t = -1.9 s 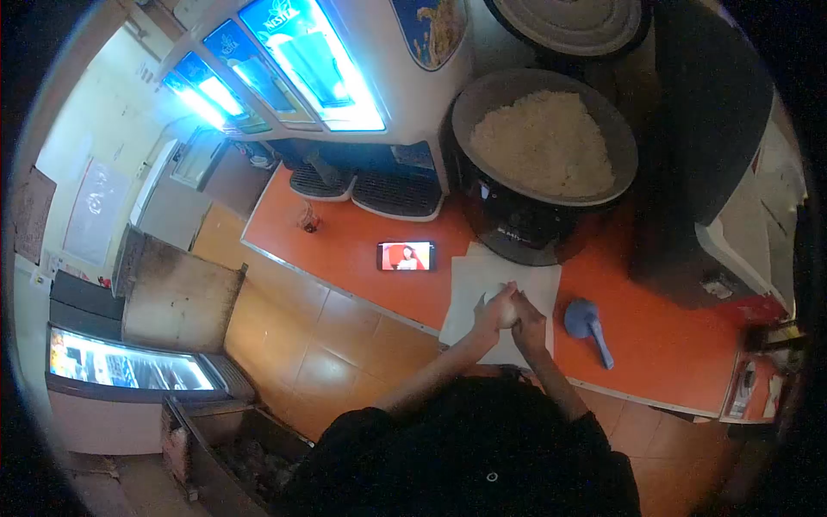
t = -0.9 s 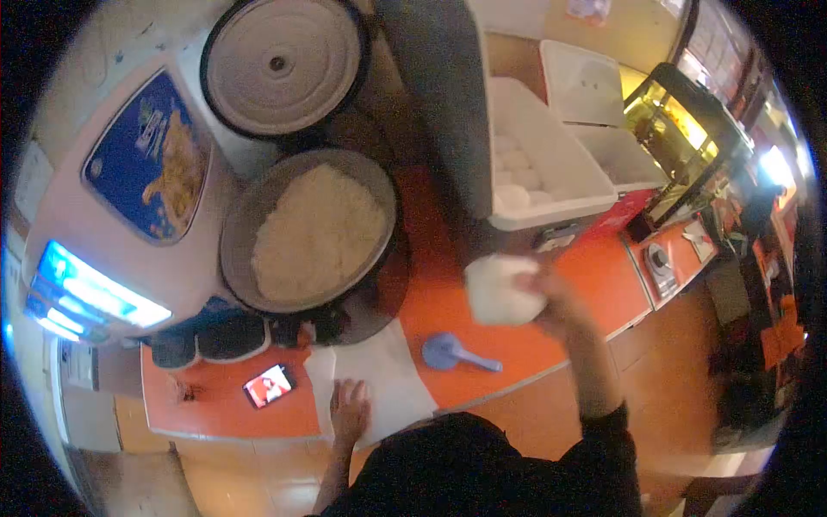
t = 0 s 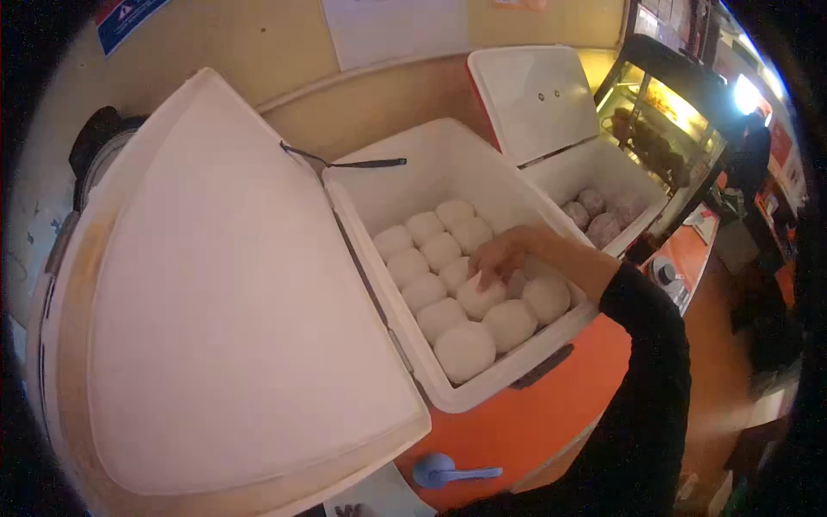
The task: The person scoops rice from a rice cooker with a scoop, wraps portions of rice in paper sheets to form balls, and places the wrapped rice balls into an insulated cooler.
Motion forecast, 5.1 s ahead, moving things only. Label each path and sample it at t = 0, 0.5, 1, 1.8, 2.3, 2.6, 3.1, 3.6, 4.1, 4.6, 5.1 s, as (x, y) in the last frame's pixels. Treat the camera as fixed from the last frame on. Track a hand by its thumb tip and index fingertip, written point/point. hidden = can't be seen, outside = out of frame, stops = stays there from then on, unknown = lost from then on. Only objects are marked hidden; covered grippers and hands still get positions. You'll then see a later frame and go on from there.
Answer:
blue plastic rice scoop: (442, 472) (442, 472) (442, 472) (245, 407) (274, 448) (280, 448) (232, 413) (259, 465) (233, 427) (245, 454) (276, 464)
scooped portion of white rice: hidden hidden hidden hidden (286, 450) (290, 449) (252, 450) (274, 470) (268, 465) (261, 461) (288, 461)
left hand: outside/(359, 511) outside/(348, 506) outside/(351, 509) outside/(335, 513) outside/(328, 513) stops
right hand: (481, 295)/(473, 285) (489, 294)/(476, 284) (474, 492)/(472, 475) (259, 406)/(264, 391) (281, 438)/(272, 419) (291, 446)/(270, 420) (245, 416)/(230, 397) (276, 467)/(258, 444) (246, 421)/(231, 402) (257, 458)/(251, 435) (286, 465)/(272, 439)

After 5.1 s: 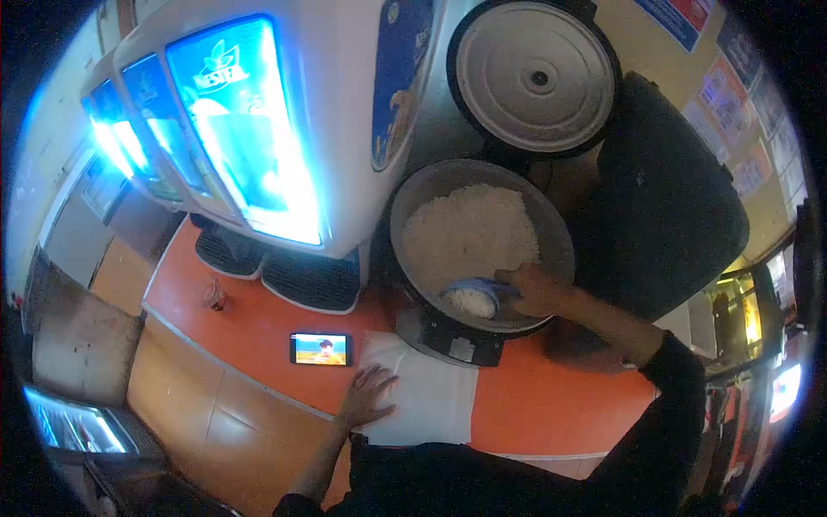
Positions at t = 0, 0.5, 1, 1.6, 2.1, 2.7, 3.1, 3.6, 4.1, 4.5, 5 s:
blue plastic rice scoop: (474, 296) (524, 299) (433, 391) (400, 398) (447, 396) (497, 404) stops
scooped portion of white rice: (472, 302) (514, 295) (428, 389) (415, 389) (401, 389) (401, 389) hidden hidden hidden hidden hidden
left hand: (394, 408)/(394, 378) (400, 418)/(393, 377) (403, 423)/(390, 367) (396, 423)/(386, 365) (395, 427)/(379, 380) (363, 434)/(376, 423) (364, 408)/(367, 406) (368, 390)/(366, 401) (365, 418)/(366, 415) (374, 390)/(380, 378) (407, 377)/(407, 367)
right hand: (500, 301)/(494, 276) (553, 331)/(546, 324) (443, 415)/(447, 408) (399, 400)/(410, 384) (455, 404)/(466, 390) (413, 448)/(415, 428) (447, 406)/(443, 401) (447, 396)/(453, 391) (410, 432)/(405, 409) (410, 432)/(406, 409) (416, 428)/(408, 409)

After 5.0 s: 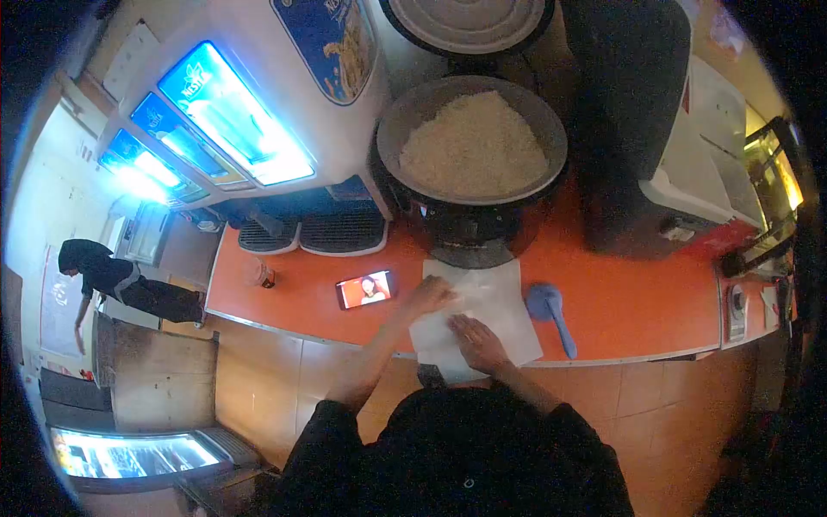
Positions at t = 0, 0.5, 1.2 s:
left hand: (450, 297)/(449, 288) (456, 340)/(457, 318) (445, 342)/(448, 331)

